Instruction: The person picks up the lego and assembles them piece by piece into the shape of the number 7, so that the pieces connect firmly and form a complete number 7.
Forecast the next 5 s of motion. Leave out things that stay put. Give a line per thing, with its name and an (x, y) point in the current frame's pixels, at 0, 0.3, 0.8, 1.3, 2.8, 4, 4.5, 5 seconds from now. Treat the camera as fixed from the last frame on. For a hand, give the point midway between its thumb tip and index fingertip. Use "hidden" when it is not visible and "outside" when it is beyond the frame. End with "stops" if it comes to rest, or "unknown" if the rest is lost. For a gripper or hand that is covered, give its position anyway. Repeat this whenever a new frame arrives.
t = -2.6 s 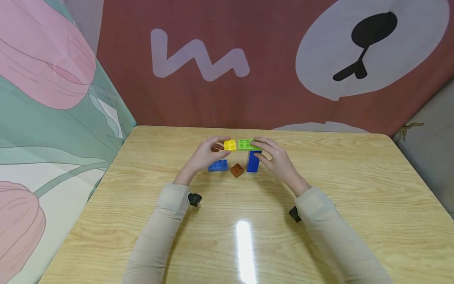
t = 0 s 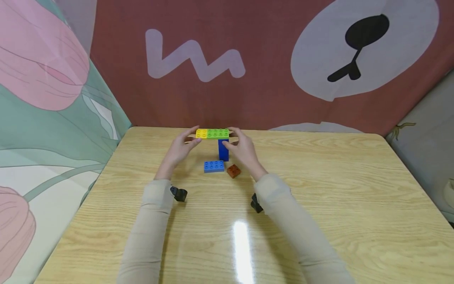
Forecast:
light blue 2x4 brick: (214, 166) (214, 166) (214, 166) (214, 166) (212, 162) (212, 130) (207, 131) (205, 132)
right hand: (227, 135) (224, 136) (225, 149) (221, 164) (218, 162) (221, 128) (217, 128) (215, 130)

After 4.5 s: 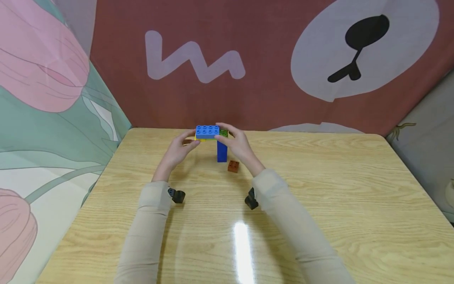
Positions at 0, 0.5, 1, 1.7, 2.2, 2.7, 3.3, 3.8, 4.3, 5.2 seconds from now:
dark blue brick column with green brick top: (222, 148) (222, 148) (222, 148) (222, 148) (222, 148) (222, 148) (223, 161) stops
right hand: (217, 129) (215, 131) (215, 131) (215, 131) (216, 131) (210, 137) (210, 137) unknown

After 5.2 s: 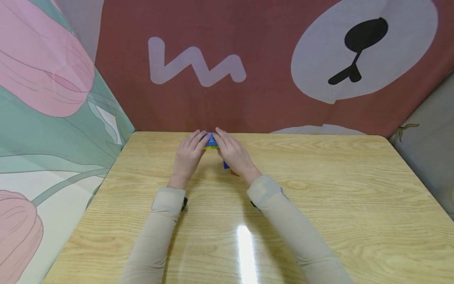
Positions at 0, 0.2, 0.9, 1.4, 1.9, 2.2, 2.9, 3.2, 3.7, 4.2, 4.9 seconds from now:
dark blue brick column with green brick top: (226, 164) (225, 164) (224, 165) (224, 166) (226, 167) (226, 167) (222, 155) (221, 154) (221, 154) (222, 154) (224, 156)
small brown brick: (234, 173) (234, 173) (234, 173) (234, 173) (234, 173) (234, 173) (234, 173) (234, 173) (238, 169) (240, 163) (236, 138)
left hand: (209, 141) (209, 143) (209, 143) (208, 144) (209, 144) (207, 144) (200, 138) (198, 137) (198, 138) (199, 138) (202, 140)
right hand: (217, 141) (217, 142) (216, 144) (214, 144) (216, 143) (216, 144) (223, 141) (231, 151) (237, 168) (242, 164) (239, 137)

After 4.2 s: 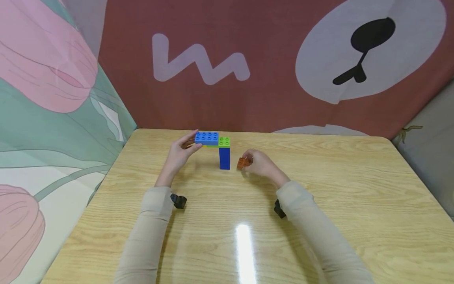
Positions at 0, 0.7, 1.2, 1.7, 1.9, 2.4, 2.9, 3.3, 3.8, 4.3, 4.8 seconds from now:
dark blue brick column with green brick top: (224, 153) (227, 154) (230, 155) (234, 156) stops
light blue 2x4 brick: (206, 138) (210, 139) (213, 140) (217, 141) (219, 141) (219, 141) (225, 142) stops
small brown brick: (243, 163) (240, 137) (233, 139) (235, 140) (237, 140) stops
left hand: (202, 136) (204, 138) (207, 138) (212, 139) (213, 140) (216, 138) (231, 146) stops
right hand: (245, 163) (242, 136) (235, 136) (236, 138) (237, 138) (238, 138) (238, 138) (239, 138) (238, 144) stops

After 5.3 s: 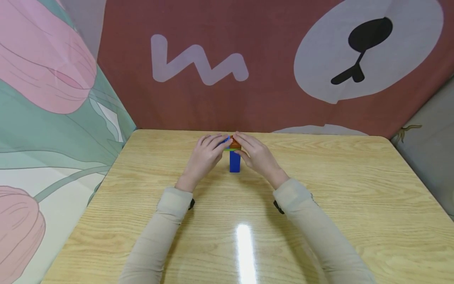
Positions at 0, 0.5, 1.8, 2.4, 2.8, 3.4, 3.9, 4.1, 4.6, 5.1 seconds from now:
small yellow brick: hidden hidden hidden hidden hidden (218, 149) (220, 150) (222, 150) (223, 153) (225, 158)
dark blue brick column with green brick top: (234, 158) (234, 157) (235, 157) (234, 157) (235, 157) (238, 158) (241, 162) (243, 164) (244, 169) (245, 174)
light blue 2x4 brick: (223, 141) (223, 141) (221, 142) (218, 142) (219, 141) (222, 141) (225, 142) (226, 143) (228, 147) (230, 151)
small brown brick: (236, 144) (235, 144) (236, 141) (236, 142) (236, 142) (240, 142) (243, 142) (244, 143) (245, 146) (246, 152)
left hand: (229, 146) (228, 146) (226, 142) (210, 142) (211, 142) (214, 141) (217, 142) (219, 143) (220, 147) (222, 152)
right hand: (237, 144) (237, 144) (239, 141) (240, 141) (242, 141) (246, 142) (249, 142) (250, 143) (251, 148) (252, 152)

